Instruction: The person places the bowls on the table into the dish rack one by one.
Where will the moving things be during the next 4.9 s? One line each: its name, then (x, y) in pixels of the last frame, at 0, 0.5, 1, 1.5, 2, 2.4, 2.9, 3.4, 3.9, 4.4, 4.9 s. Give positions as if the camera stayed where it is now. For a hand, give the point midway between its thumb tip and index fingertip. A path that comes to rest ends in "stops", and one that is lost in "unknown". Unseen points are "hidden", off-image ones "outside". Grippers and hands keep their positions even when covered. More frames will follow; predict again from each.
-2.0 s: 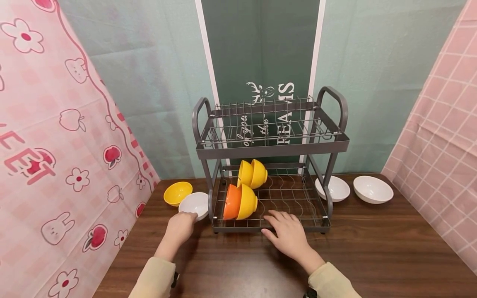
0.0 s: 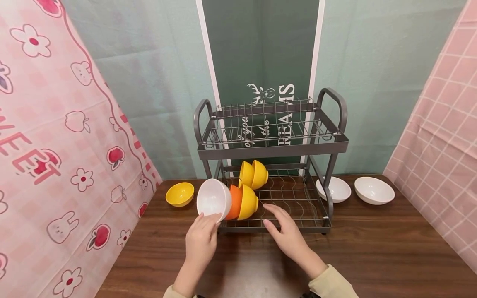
small white bowl: (214, 199) (240, 204) (250, 208) (252, 212) (252, 214) (255, 211) (271, 203) (272, 200) (267, 201) (262, 199) (260, 198)
left hand: (225, 220) (251, 227) (262, 231) (266, 238) (267, 238) (266, 235) (257, 235) stops
right hand: (268, 216) (266, 211) (267, 212) (265, 213) (264, 215) (267, 213) (281, 201) (281, 196) (273, 196) (266, 198) (262, 201)

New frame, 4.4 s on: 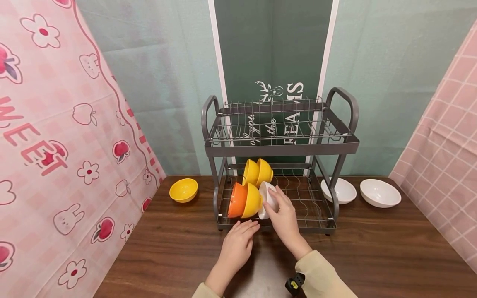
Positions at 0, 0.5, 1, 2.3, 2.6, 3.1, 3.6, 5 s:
left hand: (261, 234) (261, 233) (261, 233) (261, 233) (262, 233) (241, 229) (205, 206) (191, 203)
right hand: (271, 198) (267, 200) (264, 202) (278, 212) (291, 213) (290, 221) stops

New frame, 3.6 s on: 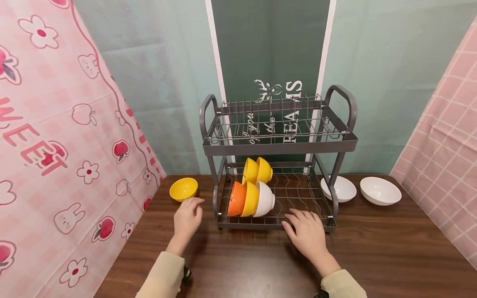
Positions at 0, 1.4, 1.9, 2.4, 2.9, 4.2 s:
left hand: (204, 205) (191, 202) (189, 204) (187, 204) (188, 199) (198, 201)

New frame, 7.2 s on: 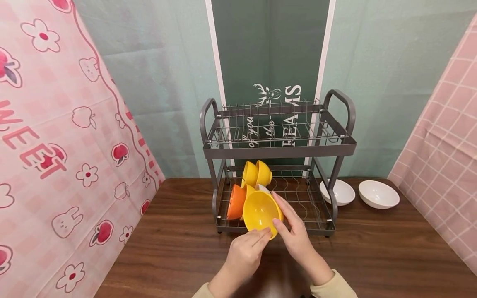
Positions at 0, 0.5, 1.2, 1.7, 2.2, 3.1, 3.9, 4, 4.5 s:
yellow bowl: (262, 214) (262, 217) (287, 205) (286, 204) (280, 202) stops
left hand: (273, 238) (274, 240) (266, 233) stops
right hand: (278, 210) (277, 214) (299, 199) (296, 198) (288, 196) (279, 200) (278, 200) (278, 200) (288, 199)

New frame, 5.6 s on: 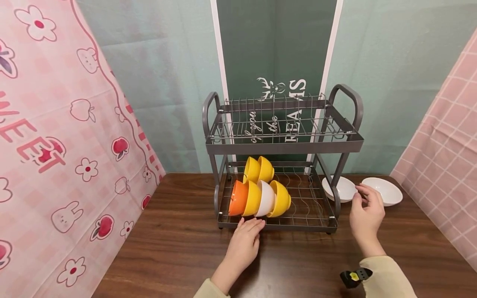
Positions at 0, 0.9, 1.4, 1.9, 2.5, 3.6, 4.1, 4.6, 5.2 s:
white bowl: (341, 189) (340, 187) (341, 189) (342, 190) (347, 191) (356, 191) (356, 191) (353, 194) (350, 196)
right hand: (366, 191) (342, 201) unknown

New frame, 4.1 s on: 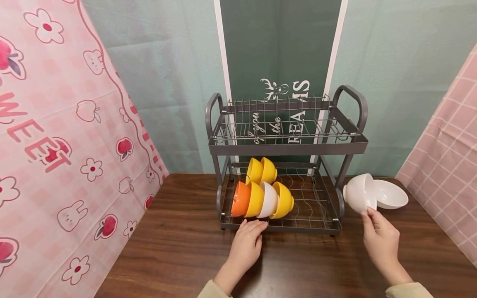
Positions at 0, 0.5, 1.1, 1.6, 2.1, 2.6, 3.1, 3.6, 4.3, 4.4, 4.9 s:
white bowl: (360, 193) (357, 196) (353, 198) (344, 202) (328, 207) (309, 210) (296, 215) (291, 219) (285, 218) (286, 218) (291, 219)
left hand: (269, 233) (270, 232) (269, 232) (270, 233) (272, 234) (279, 230) (284, 224) (283, 225) (276, 224) (275, 224) (282, 227)
right hand: (372, 213) (369, 216) (365, 220) (354, 226) (336, 233) (316, 237) (303, 241) (301, 246) (305, 237) (308, 232) (310, 230)

